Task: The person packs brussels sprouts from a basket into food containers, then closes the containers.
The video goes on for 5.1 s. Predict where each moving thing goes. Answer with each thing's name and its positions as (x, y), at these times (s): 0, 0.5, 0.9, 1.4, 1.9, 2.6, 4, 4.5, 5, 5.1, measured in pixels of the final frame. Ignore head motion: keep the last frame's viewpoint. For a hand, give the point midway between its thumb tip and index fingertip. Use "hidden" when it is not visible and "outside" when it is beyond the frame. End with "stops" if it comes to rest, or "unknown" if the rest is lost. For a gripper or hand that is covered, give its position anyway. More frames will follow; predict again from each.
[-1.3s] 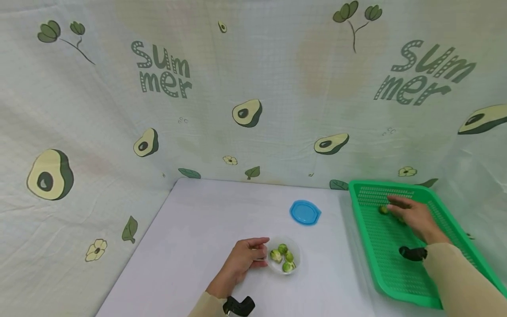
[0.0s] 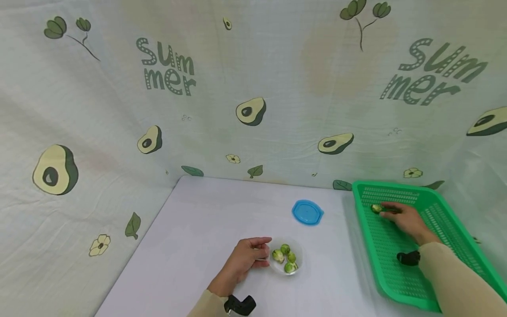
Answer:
green brussels sprout: (377, 209) (376, 211) (372, 211) (373, 209) (373, 207) (374, 205) (365, 204) (355, 206) (347, 208) (345, 209)
right hand: (387, 210) (383, 213) (379, 213) (379, 211) (379, 208) (381, 207) (373, 207) (363, 208) (355, 211) (352, 212)

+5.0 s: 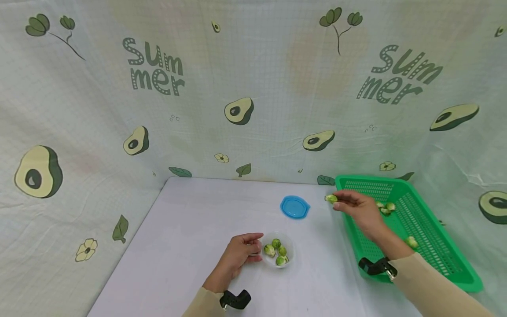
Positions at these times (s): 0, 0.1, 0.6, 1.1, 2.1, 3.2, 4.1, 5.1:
green brussels sprout: (331, 199) (329, 200) (316, 208) (302, 221) (278, 243) (275, 247) (274, 257) (273, 260)
right hand: (338, 202) (335, 203) (321, 212) (306, 225) (282, 247) (279, 252) (276, 253) (283, 240)

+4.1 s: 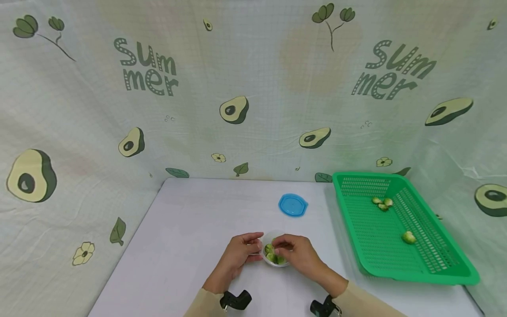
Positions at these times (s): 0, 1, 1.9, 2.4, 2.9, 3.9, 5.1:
right hand: (274, 251) (281, 238) (301, 220) (342, 193) (366, 183) (389, 190) (386, 201)

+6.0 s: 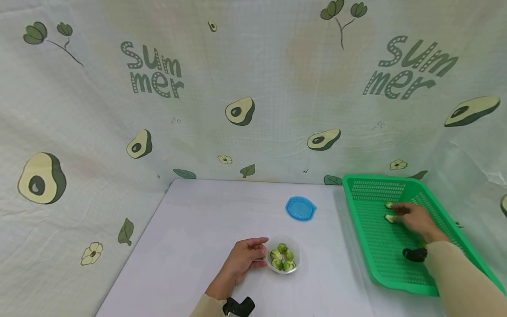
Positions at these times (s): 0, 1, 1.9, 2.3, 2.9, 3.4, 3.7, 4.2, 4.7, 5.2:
small pale brussels sprout: (390, 218) (380, 215) (373, 205) (373, 201) (374, 196) (371, 195) (365, 195) (353, 196) (342, 199) (332, 203)
right hand: (399, 213) (386, 217) (379, 206) (379, 201) (381, 197) (378, 196) (372, 197) (360, 197) (348, 201) (338, 206)

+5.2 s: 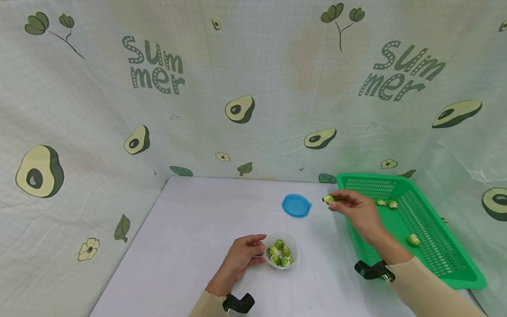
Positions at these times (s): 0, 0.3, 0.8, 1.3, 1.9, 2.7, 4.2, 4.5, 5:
small pale brussels sprout: (329, 199) (322, 204) (307, 216) (294, 233) (289, 240) (283, 247) (281, 251) stops
right hand: (334, 202) (328, 207) (312, 220) (298, 237) (294, 244) (286, 251) (288, 248) (290, 245) (302, 234)

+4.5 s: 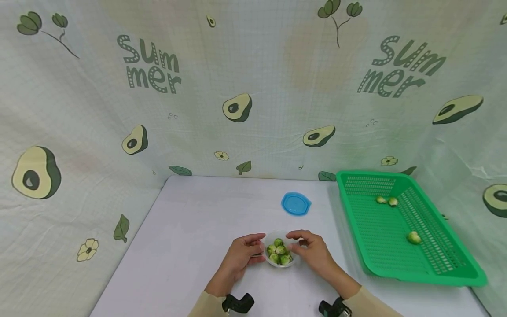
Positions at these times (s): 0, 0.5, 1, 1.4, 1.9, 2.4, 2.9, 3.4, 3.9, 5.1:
large brussels sprout: (414, 238) (414, 238) (414, 238) (414, 238) (414, 238) (414, 238) (414, 238) (413, 234) (413, 234) (404, 234)
right hand: (289, 244) (301, 232) (339, 215) (376, 199) (393, 193) (406, 210) (407, 219) (398, 221) (406, 226) (403, 230)

